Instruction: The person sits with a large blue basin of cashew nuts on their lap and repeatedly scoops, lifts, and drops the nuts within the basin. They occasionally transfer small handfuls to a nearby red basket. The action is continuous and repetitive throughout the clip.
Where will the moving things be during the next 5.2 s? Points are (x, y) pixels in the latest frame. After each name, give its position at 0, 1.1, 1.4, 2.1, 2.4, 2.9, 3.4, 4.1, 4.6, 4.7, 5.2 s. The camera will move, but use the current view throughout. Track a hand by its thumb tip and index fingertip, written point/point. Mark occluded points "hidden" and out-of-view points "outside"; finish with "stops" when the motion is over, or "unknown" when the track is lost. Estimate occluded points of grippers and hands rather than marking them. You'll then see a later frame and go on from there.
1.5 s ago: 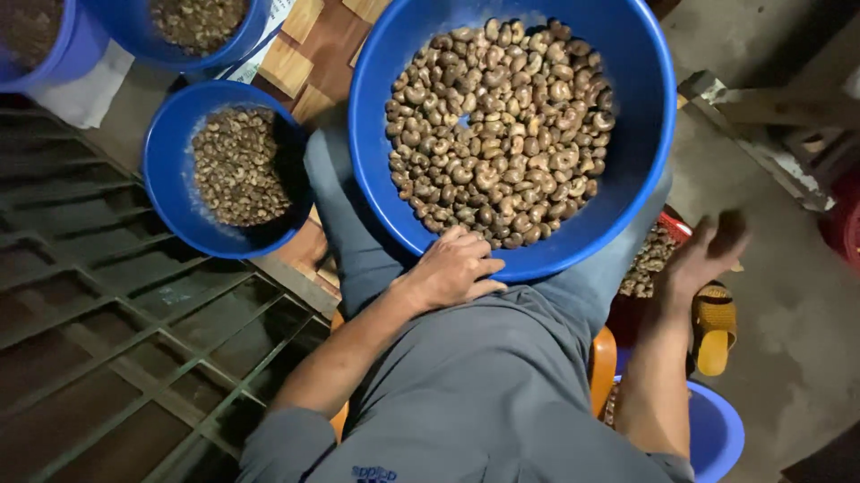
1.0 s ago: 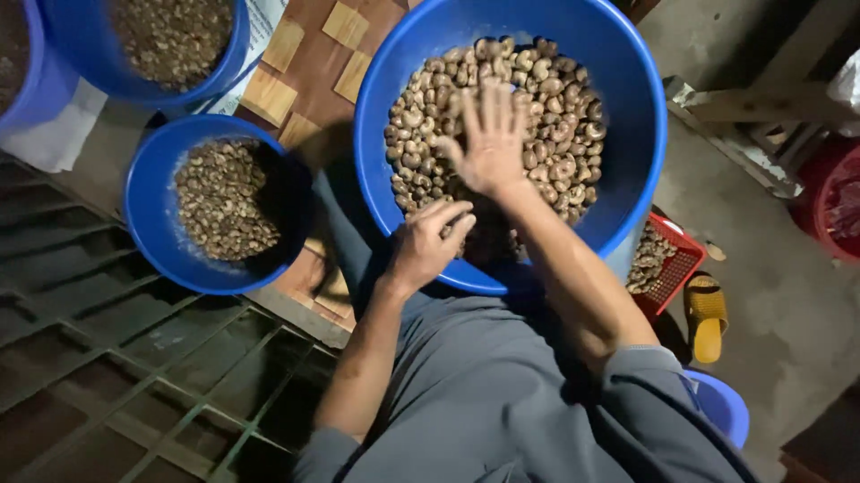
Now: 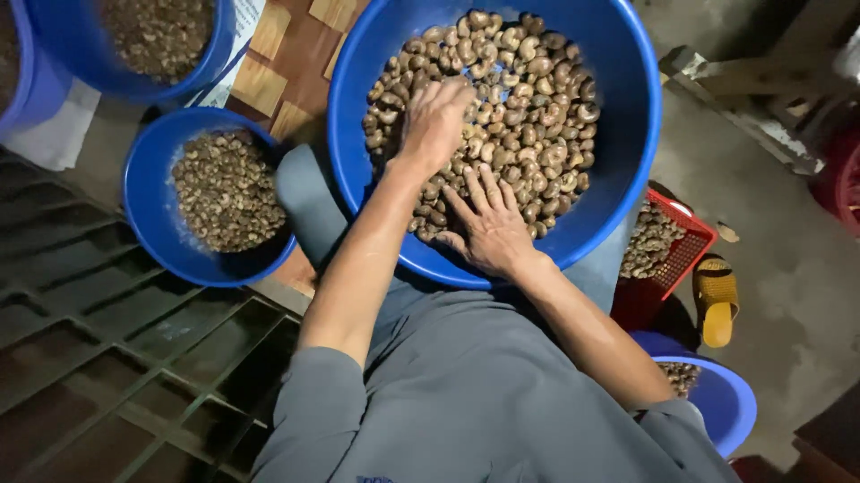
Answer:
left hand: (453, 118)/(476, 93) (445, 66)/(449, 51) (446, 68)/(448, 57) (468, 63)/(488, 30) (469, 44)/(472, 28) (464, 62)/(481, 46) (464, 64)/(478, 47) (458, 76)/(501, 25) (488, 83)/(513, 55) (490, 75)/(508, 47) (488, 80)/(520, 36)
right hand: (443, 234)/(446, 188) (492, 77)/(488, 70) (498, 60)/(507, 51) (496, 80)/(488, 46) (496, 78)/(496, 68) (522, 81)/(507, 56) (525, 98)/(535, 100) (531, 94)/(543, 91) (533, 93)/(546, 92) (532, 92)/(546, 92) (542, 82)/(559, 63)

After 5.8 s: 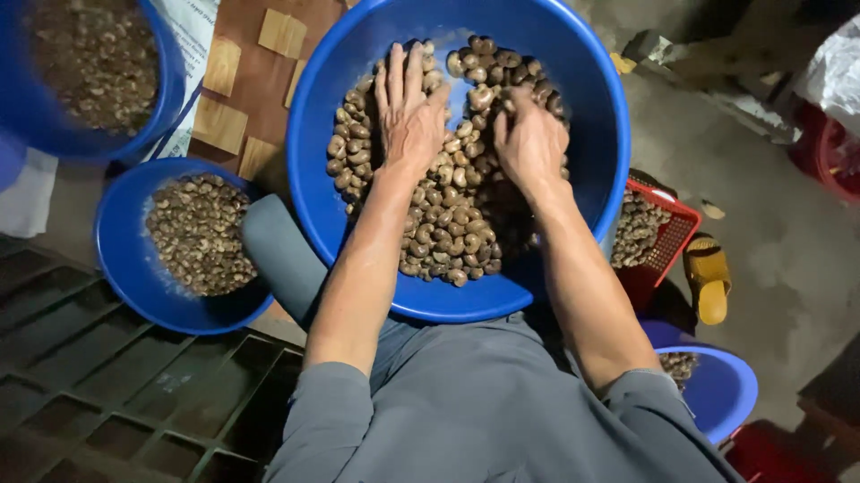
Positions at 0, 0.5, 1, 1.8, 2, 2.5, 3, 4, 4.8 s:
handful of cashew nuts: hidden hidden hidden (522, 101) (560, 126) hidden hidden hidden hidden
left hand: (446, 99)/(452, 92) (438, 112)/(464, 80) (468, 138)/(481, 125) (456, 143)/(464, 129) (458, 133)/(463, 121) (450, 130)/(467, 105) (442, 134)/(468, 103) (462, 143)/(468, 132) (410, 127)/(410, 140)
right hand: (503, 114)/(507, 100) (464, 161)/(462, 109) (511, 118)/(512, 104) (513, 97)/(522, 95) (564, 90)/(561, 101) (529, 152)/(531, 136) (532, 136)/(542, 141) (507, 150)/(522, 155) (478, 151)/(457, 132)

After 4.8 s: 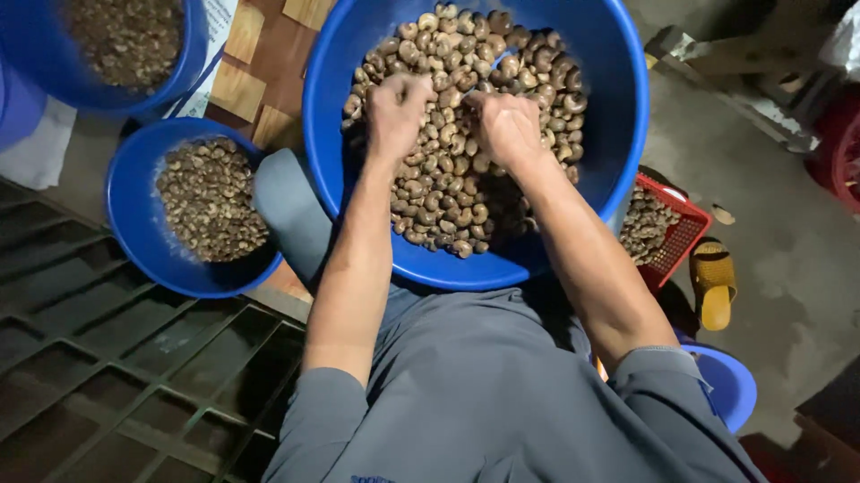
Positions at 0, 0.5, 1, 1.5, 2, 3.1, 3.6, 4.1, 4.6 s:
handful of cashew nuts: hidden (527, 91) (509, 97) hidden hidden hidden hidden hidden hidden
left hand: (425, 84)/(424, 99) (443, 117)/(445, 109) (438, 136)/(435, 120) (421, 98)/(427, 99) (413, 101)/(419, 104) (423, 86)/(434, 98) (434, 111)/(431, 115) (449, 134)/(438, 126) (425, 93)/(428, 98)
right hand: (491, 121)/(471, 101) (533, 75)/(516, 66) (487, 83)/(491, 99) (479, 113)/(482, 103) (483, 101)/(489, 105) (486, 115)/(467, 111) (483, 119)/(480, 106) (493, 100)/(492, 90) (473, 104)/(472, 99)

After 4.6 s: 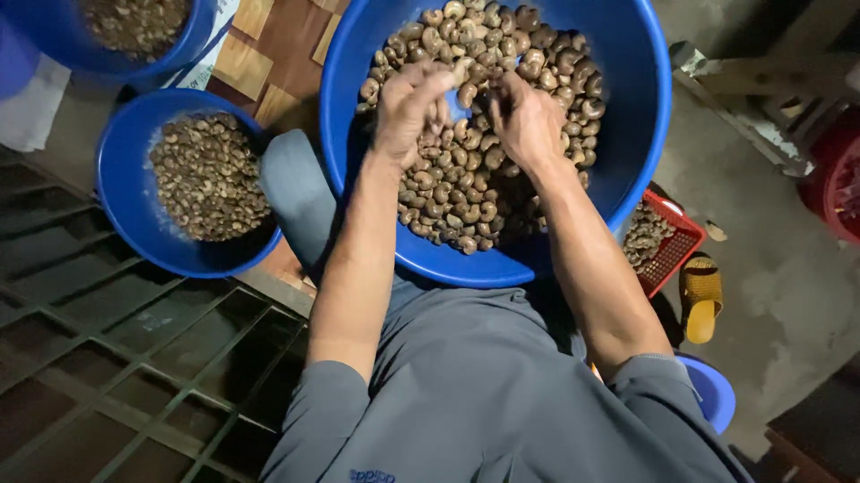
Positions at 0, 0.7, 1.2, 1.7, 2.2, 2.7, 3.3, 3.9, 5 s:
small handful of cashew nuts: (435, 103) (421, 108) (424, 112) (426, 116) (411, 116) (450, 105) (429, 95) (430, 94) (431, 88)
left hand: (453, 80)/(455, 86) (427, 87)/(435, 86) (405, 137)/(424, 114) (437, 104)/(442, 98) (425, 87)/(427, 91) (466, 104)/(472, 95) (436, 86)/(441, 86) (440, 85)/(441, 88) (445, 77)/(449, 75)
right hand: (494, 97)/(494, 92) (475, 122)/(488, 96) (508, 105)/(519, 93) (504, 113)/(515, 100) (490, 128)/(500, 127) (505, 117)/(504, 113) (475, 116)/(461, 90) outside (501, 22)/(490, 28)

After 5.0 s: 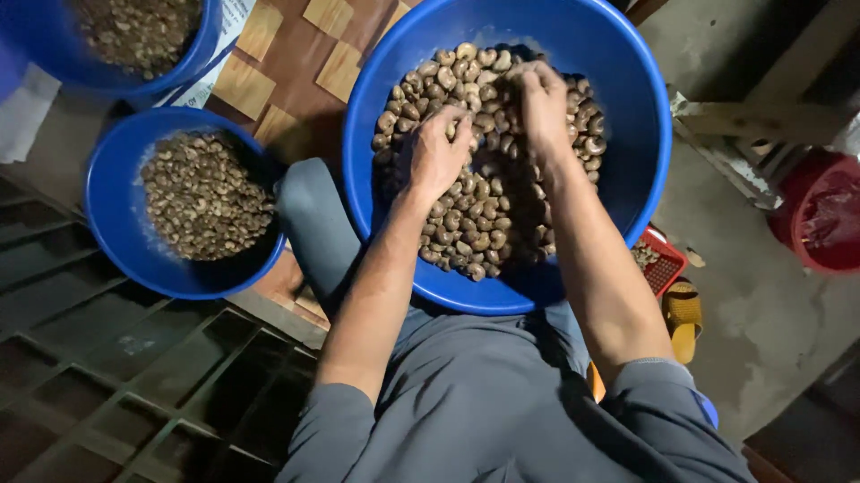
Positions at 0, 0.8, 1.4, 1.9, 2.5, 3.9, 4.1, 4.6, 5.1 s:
handful of cashew nuts: (520, 89) (504, 123) (492, 149) (498, 161) (711, 219) hidden hidden hidden hidden
left hand: (467, 119)/(469, 118) (467, 120)/(468, 119) (460, 109)/(463, 109) (502, 141)/(509, 134) (506, 156)/(511, 139) (490, 137)/(533, 102) (495, 131)/(531, 99) (483, 147)/(503, 114) (474, 146)/(486, 111)
right hand: (521, 73)/(510, 77) (499, 113)/(485, 75) (492, 125)/(483, 128) (493, 120)/(472, 137) (747, 192)/(713, 196) (623, 287)/(642, 270) (660, 246)/(662, 241) (554, 168)/(587, 128) (468, 179)/(490, 132)

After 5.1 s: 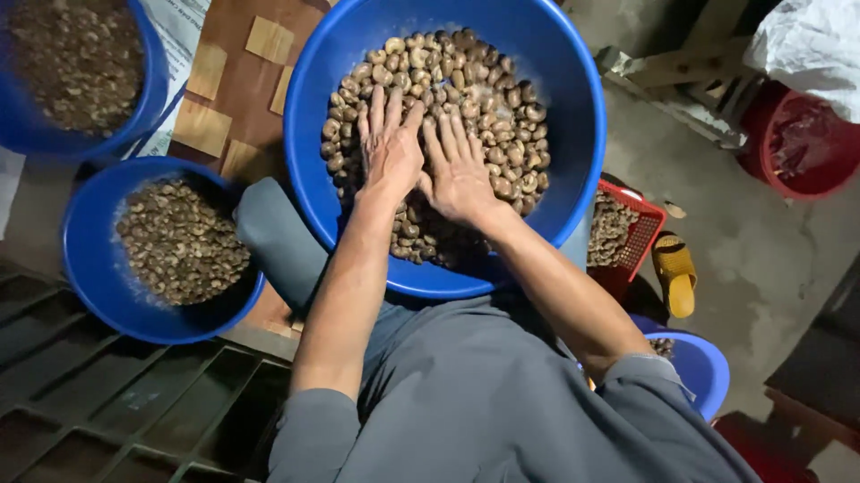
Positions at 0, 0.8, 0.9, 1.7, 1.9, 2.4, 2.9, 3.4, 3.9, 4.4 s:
left hand: (416, 138)/(420, 102) (417, 139)/(427, 109) (415, 140)/(427, 110) (417, 135)/(424, 106) (416, 138)/(423, 107) (442, 138)/(460, 110) (476, 170)/(499, 161) (427, 125)/(443, 100) (490, 147)/(486, 130) (441, 117)/(444, 98)
right hand: (418, 170)/(429, 122) (446, 134)/(466, 90) (446, 114)/(472, 66) (441, 147)/(463, 101) (445, 192)/(461, 145) (464, 196)/(469, 151) (487, 234)/(494, 198) (486, 231)/(494, 196) (487, 226)/(494, 198) (503, 159)/(513, 161)

